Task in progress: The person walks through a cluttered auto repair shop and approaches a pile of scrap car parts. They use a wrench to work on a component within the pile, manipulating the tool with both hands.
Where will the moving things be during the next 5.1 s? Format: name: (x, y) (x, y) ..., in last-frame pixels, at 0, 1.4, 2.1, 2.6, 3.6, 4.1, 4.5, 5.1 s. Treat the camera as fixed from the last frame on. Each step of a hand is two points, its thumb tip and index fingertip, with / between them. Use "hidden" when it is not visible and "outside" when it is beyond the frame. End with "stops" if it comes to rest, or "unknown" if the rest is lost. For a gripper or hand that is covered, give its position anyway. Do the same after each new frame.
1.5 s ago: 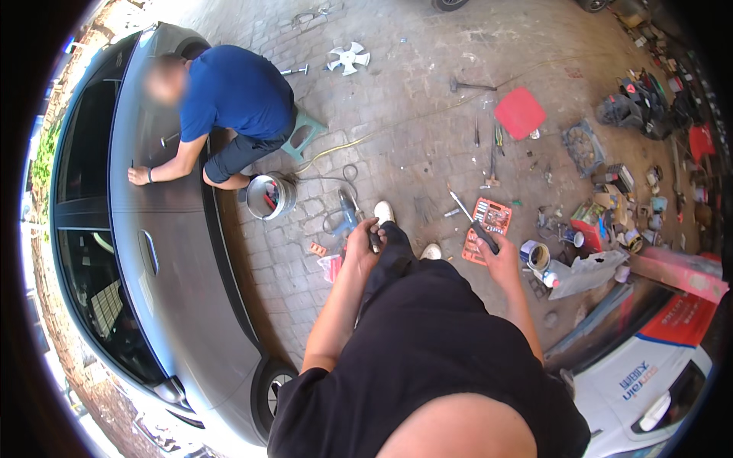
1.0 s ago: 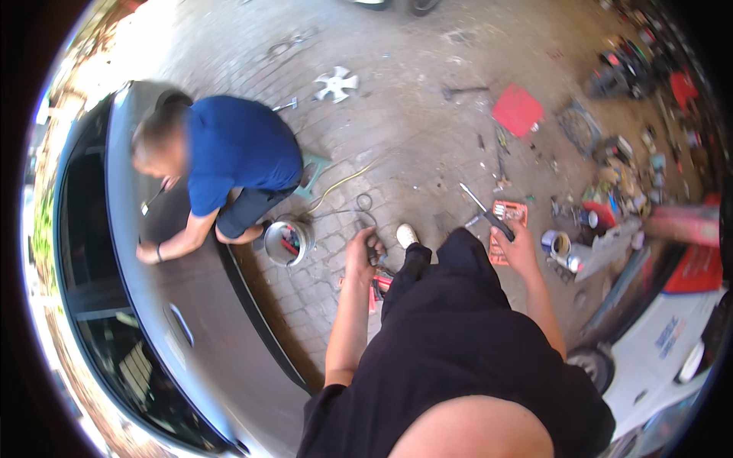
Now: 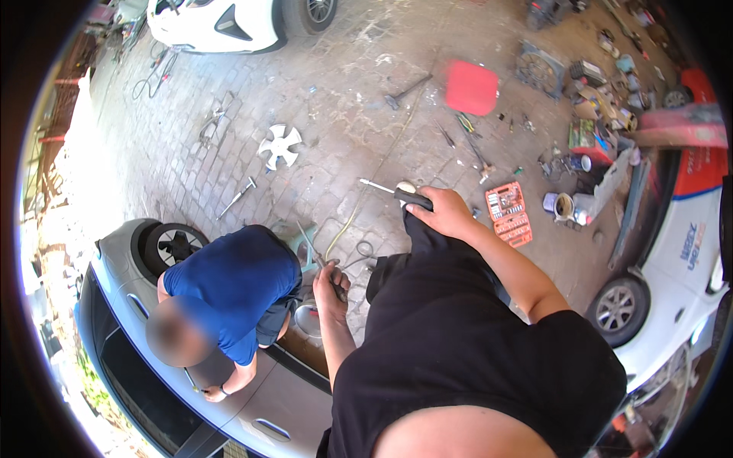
black-handled ratchet wrench with socket: (401, 195) (373, 103) (472, 145) (484, 217) (446, 216) (466, 222) (502, 252) hidden
ratchet wrench with long thin extension: (324, 267) (340, 59) (479, 87) (497, 198) hidden hidden (484, 228) (484, 228)
black and silver ignition coil: (471, 219) (471, 219) (471, 219) (471, 219) (471, 219) (475, 215) (491, 243) (523, 308)
left hand: (331, 264)/(337, 263) (346, 64)/(353, 71) (459, 75)/(458, 83) (469, 178)/(470, 181) (470, 206)/(478, 208) (470, 207)/(477, 206) (488, 229)/(500, 234) (532, 291)/(540, 322)
right hand: (412, 209)/(422, 199) (361, 127)/(376, 132) (449, 151)/(455, 158) (473, 200)/(456, 205) (444, 205)/(438, 203) (465, 212)/(456, 210) (475, 265)/(480, 257) (511, 305)/(504, 304)

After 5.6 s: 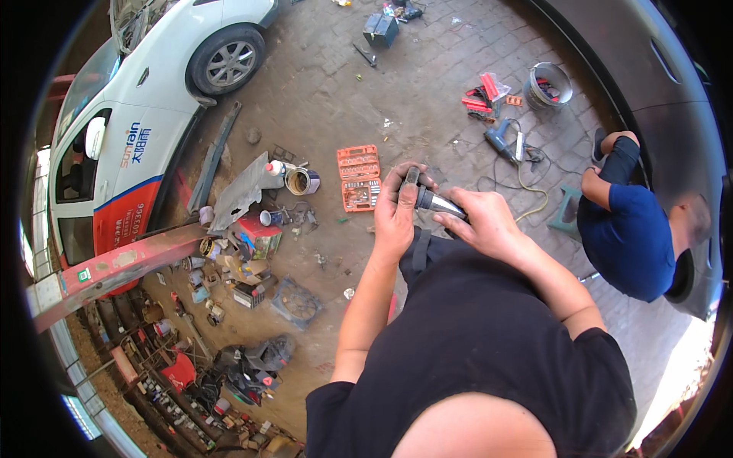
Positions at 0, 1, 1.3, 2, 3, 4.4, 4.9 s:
black and silver ignition coil: (431, 199) (464, 206) (462, 208) (461, 220) (467, 214) (474, 216) (474, 216)
left hand: (413, 186)/(420, 168) (447, 212)/(441, 185) (438, 214)/(434, 192) (443, 230)/(435, 213) (445, 226)/(438, 211) (456, 230)/(441, 201) (470, 228)/(458, 211)
right hand: (442, 222)/(454, 207) (483, 226)/(480, 198) (494, 226)/(489, 204) (496, 223)/(488, 203) (499, 214)/(488, 198) (502, 203)/(489, 190) (479, 189)/(475, 200)

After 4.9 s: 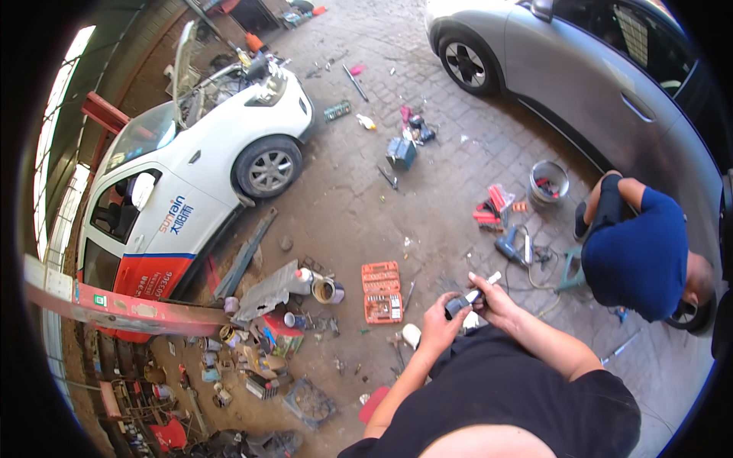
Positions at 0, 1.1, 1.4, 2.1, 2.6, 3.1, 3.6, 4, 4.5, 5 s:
black-handled ratchet wrench with socket: hidden (436, 304) (436, 304) (439, 305) (441, 308) (442, 325) (458, 301) (519, 401) (478, 440) (561, 451)
ratchet wrench with long thin extension: (409, 297) (409, 297) (409, 297) (409, 297) (409, 290) (410, 311) (407, 333) (402, 303) (467, 301) (573, 337)
black and silver ignition coil: (470, 298) (446, 315) (454, 309) (419, 296) (419, 296) (419, 296) (419, 296) (419, 296) (419, 296) hidden
left hand: (467, 309)/(457, 297) (453, 336)/(445, 333) (450, 348)/(450, 348) (427, 334)/(428, 334) (411, 296)/(406, 295) (414, 318)/(407, 312) (409, 347)/(406, 346) (401, 316)/(400, 310) (456, 309)/(449, 305) (580, 351)/(576, 347)
right hand: (473, 276)/(472, 287) (453, 320)/(454, 323) (456, 319)/(463, 324) (436, 310)/(447, 310) (438, 314)/(445, 319) (445, 335)/(443, 340) (462, 318)/(468, 315) (509, 405)/(512, 412) (464, 441)/(457, 447) (548, 447)/(541, 451)

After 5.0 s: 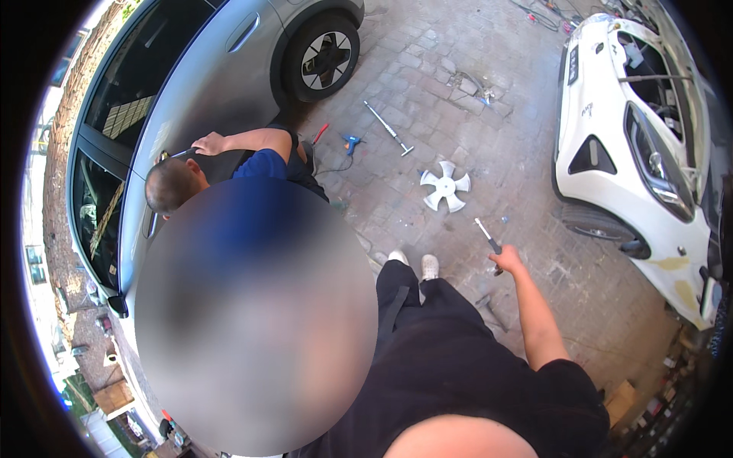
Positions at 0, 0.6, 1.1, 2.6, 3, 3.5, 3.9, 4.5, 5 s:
black-handled ratchet wrench with socket: (493, 243) (509, 205) (506, 104) outside outside outside outside outside outside
ratchet wrench with long thin extension: (352, 286) (365, 129) (394, 36) outside outside outside outside outside outside
left hand: (359, 288)/(357, 291) (366, 143)/(360, 148) (400, 45)/(397, 51) outside outside outside outside outside outside
right hand: (489, 258)/(496, 261) (502, 218)/(502, 226) (502, 115)/(505, 122) outside outside outside outside outside outside

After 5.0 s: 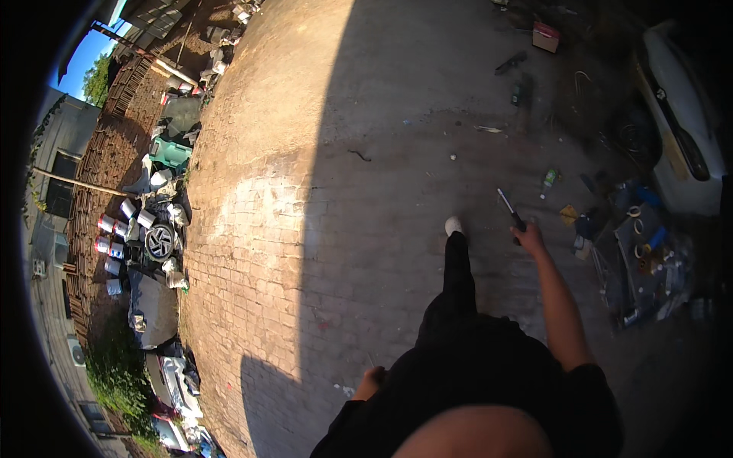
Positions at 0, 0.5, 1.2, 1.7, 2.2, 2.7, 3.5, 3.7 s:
black-handled ratchet wrench with socket: (514, 216) (560, 229) (430, 4) (470, 33) outside outside outside outside
ratchet wrench with long thin extension: (374, 368) (385, 109) (374, 27) (370, 0) outside outside outside outside
left hand: (389, 377)/(388, 374) (393, 110)/(393, 115) (371, 82)/(372, 85) outside/(376, 2) outside/(360, 1) outside outside outside
right hand: (510, 229)/(517, 234) (552, 233)/(551, 237) (429, 6)/(433, 9) (464, 35)/(468, 38) outside outside outside outside

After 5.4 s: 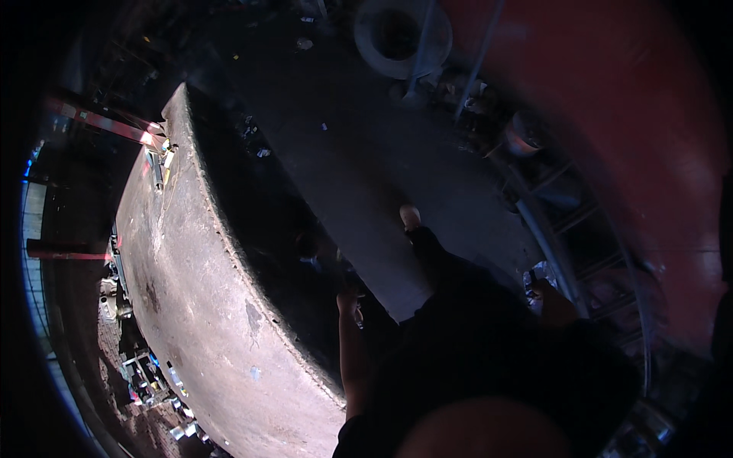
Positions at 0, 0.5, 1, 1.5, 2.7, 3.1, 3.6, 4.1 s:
black-handled ratchet wrench with socket: (533, 278) (362, 99) (327, 52) (307, 27) hidden (234, 10) (221, 9) (210, 9)
ratchet wrench with long thin extension: (354, 305) (315, 271) (245, 140) (240, 105) (217, 57) (200, 53) (191, 42) hidden
left hand: (355, 286)/(355, 290) (324, 268)/(326, 269) (250, 135)/(250, 137) (244, 101)/(247, 103) (217, 55)/(220, 56) (201, 51)/(203, 51) (193, 41)/(193, 40) (188, 44)/(189, 45)
right hand: (523, 289)/(528, 290) (366, 109)/(375, 107) (368, 90)/(379, 93) (308, 30)/(313, 26) outside (233, 11)/(238, 9) (228, 8)/(232, 7) (210, 9)/(213, 7)

